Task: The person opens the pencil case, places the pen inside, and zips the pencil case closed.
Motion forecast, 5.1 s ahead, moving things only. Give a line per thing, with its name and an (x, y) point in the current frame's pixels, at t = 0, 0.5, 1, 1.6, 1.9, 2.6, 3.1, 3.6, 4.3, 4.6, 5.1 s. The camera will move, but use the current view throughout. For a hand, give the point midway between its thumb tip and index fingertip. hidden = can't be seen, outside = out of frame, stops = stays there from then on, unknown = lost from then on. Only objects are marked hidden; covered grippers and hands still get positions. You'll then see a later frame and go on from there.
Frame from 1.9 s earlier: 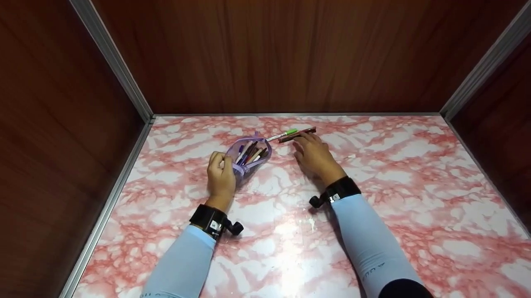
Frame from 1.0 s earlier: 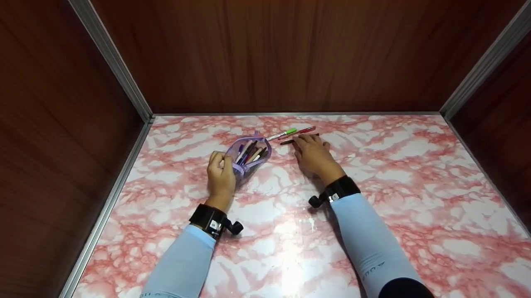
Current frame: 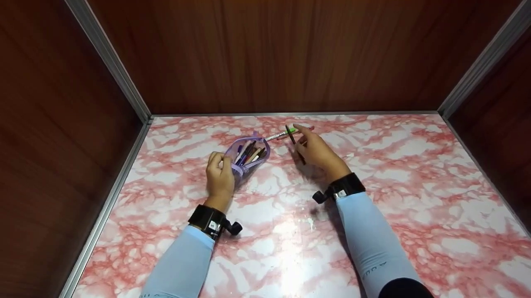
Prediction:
black pen: (295, 145) (289, 141) (280, 140) (263, 148) (265, 145) (248, 155) hidden hidden hidden hidden hidden
red pen: (299, 132) (299, 132) (299, 132) (299, 132) (299, 132) (299, 132) (299, 132) (299, 132) (297, 132) (298, 136) (296, 147)
right hand: (298, 132) (296, 124) (289, 126) (273, 137) (275, 136) (262, 148) (283, 143) (296, 139) (294, 138) (294, 138) (298, 146)

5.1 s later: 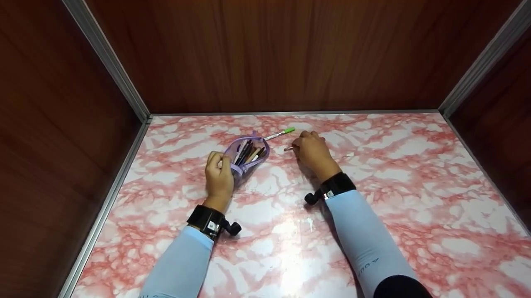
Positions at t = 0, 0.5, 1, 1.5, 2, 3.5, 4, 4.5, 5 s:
red pen: (295, 147) (296, 139) (298, 131) (284, 132) (257, 152) hidden hidden hidden hidden
white pen with green cap: (280, 133) (280, 133) (280, 133) (280, 133) (280, 133) (280, 133) (278, 135) (284, 141) (283, 149)
right hand: (298, 146) (300, 138) (303, 116) (299, 118) (272, 138) (271, 140) (275, 138) (281, 144) (287, 148)

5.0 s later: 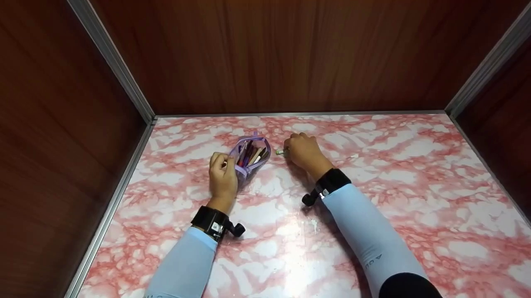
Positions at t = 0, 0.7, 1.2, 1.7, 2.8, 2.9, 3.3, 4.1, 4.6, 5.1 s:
purple mesh pencil case: (251, 156) (250, 156) (249, 156) (249, 157) (265, 158) (268, 160) (273, 158) (264, 157) stops
white pen with green cap: (287, 150) (275, 138) (259, 149) (251, 158) hidden hidden hidden hidden hidden hidden
left hand: (238, 158) (238, 158) (239, 157) (239, 156) (249, 157) (252, 158) (257, 159) (254, 157) (254, 158) (258, 160)
right hand: (291, 149) (287, 117) (275, 134) (263, 147) (293, 135) (296, 134) (299, 133) (263, 156) (263, 155) (270, 152)

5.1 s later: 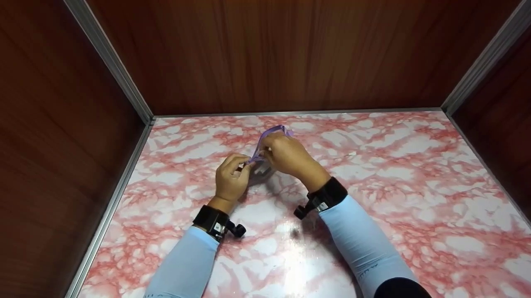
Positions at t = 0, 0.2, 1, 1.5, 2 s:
purple mesh pencil case: (263, 156) (265, 156) (276, 154) (278, 154) (280, 155)
right hand: (268, 150) (273, 147) (310, 128) (322, 124) (322, 124)

